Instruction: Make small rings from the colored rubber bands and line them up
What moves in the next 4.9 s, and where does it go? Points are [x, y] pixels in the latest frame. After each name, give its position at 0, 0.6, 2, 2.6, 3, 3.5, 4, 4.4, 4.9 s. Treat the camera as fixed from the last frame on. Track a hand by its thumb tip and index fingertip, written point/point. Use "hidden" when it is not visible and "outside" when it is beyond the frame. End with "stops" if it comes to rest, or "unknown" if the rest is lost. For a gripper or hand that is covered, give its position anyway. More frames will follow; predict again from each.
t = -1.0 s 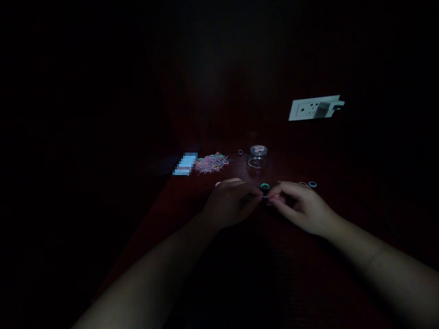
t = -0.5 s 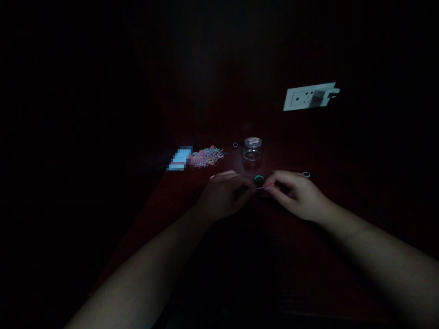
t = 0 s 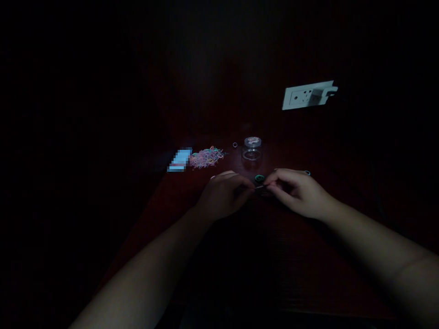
small pink rubber band: [259, 187] [258, 189] [260, 194] [262, 194] [262, 195] [262, 194] [286, 175] [291, 177] [288, 178]
left hand: [251, 190]/[252, 189] [251, 191]/[252, 190] [256, 193]/[256, 194] [258, 196]/[257, 196] [259, 199]/[256, 197] [255, 198]/[255, 198] [250, 196]/[251, 197] stops
right hand: [269, 187]/[266, 189] [279, 178]/[275, 179] [265, 196]/[264, 198] [266, 199]/[267, 202] [266, 197]/[268, 202] [269, 192]/[271, 199] [292, 174]/[293, 179] stops

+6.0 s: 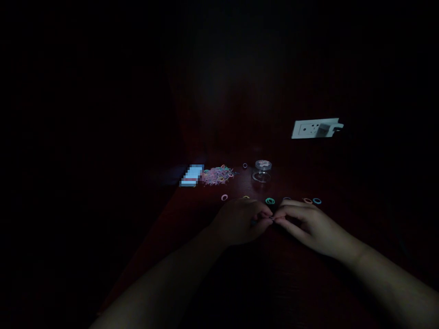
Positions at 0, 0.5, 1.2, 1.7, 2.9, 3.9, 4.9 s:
left hand: [271, 222]/[270, 218] [270, 223]/[269, 220] [267, 222]/[267, 221] [265, 224]/[264, 222] [264, 224]/[264, 222] [213, 193]/[214, 191] [216, 188]/[218, 181]
right hand: [277, 221]/[274, 225] [279, 220]/[276, 224] [282, 217]/[283, 223] [285, 216]/[283, 220] [282, 222]/[278, 218] [280, 219]/[278, 222] [279, 217]/[279, 221]

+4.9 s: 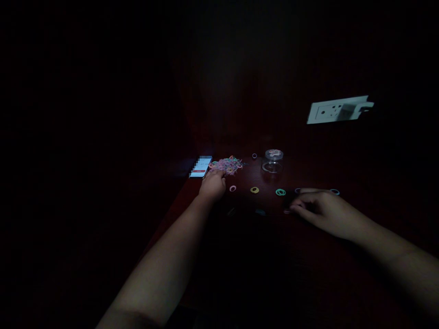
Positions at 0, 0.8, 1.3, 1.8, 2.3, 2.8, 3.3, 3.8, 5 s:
left hand: [224, 179]/[226, 172] [225, 179]/[227, 179] [225, 181]/[225, 175] [224, 180]/[227, 172] [225, 181]/[228, 175] [223, 175]/[224, 174] [225, 183]/[232, 179] stops

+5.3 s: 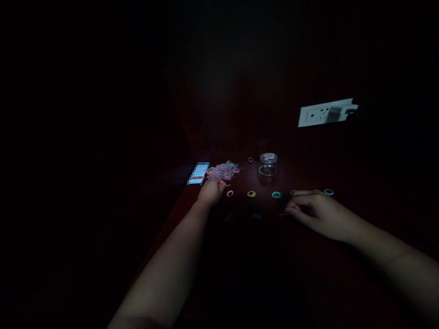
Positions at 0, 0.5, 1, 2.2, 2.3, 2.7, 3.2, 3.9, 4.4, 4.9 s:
small blue-green rubber band: hidden hidden hidden hidden hidden hidden hidden hidden [267, 196] [279, 205]
left hand: [224, 184]/[224, 187] [223, 173]/[223, 174] [224, 174]/[225, 174] [221, 174]/[222, 173] [221, 175]/[222, 175] [221, 176]/[222, 176] [222, 175]/[222, 176] [222, 173]/[222, 175] [262, 197]/[263, 197] [272, 206]/[275, 206]
right hand: [287, 210]/[288, 216] [286, 209]/[289, 216] [286, 210]/[289, 216] [287, 209]/[289, 216] [287, 210]/[289, 217] [287, 209]/[289, 217] [287, 210]/[288, 217] [287, 210]/[290, 217] [285, 208]/[277, 198] [284, 207]/[281, 209]

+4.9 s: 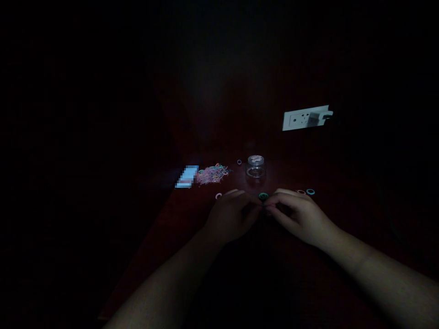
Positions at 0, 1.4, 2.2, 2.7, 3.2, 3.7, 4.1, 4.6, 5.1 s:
small blue-green rubber band: [264, 206] [241, 211] [241, 217] stops
left hand: [258, 207]/[261, 206] [238, 212]/[241, 213] stops

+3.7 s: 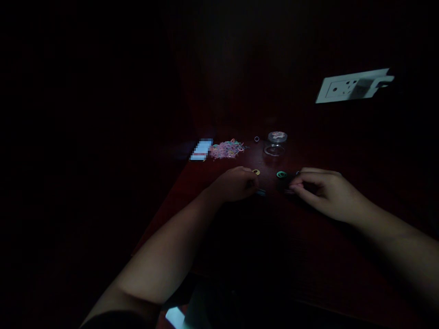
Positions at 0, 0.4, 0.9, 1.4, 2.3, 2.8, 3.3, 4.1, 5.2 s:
left hand: [256, 187]/[257, 190] [256, 187]/[257, 189] [256, 186]/[257, 189] [256, 189]/[257, 191] [259, 192]/[259, 192] [260, 195]/[261, 193] [222, 167]/[222, 162] [224, 167]/[221, 161] [221, 165]/[221, 161]

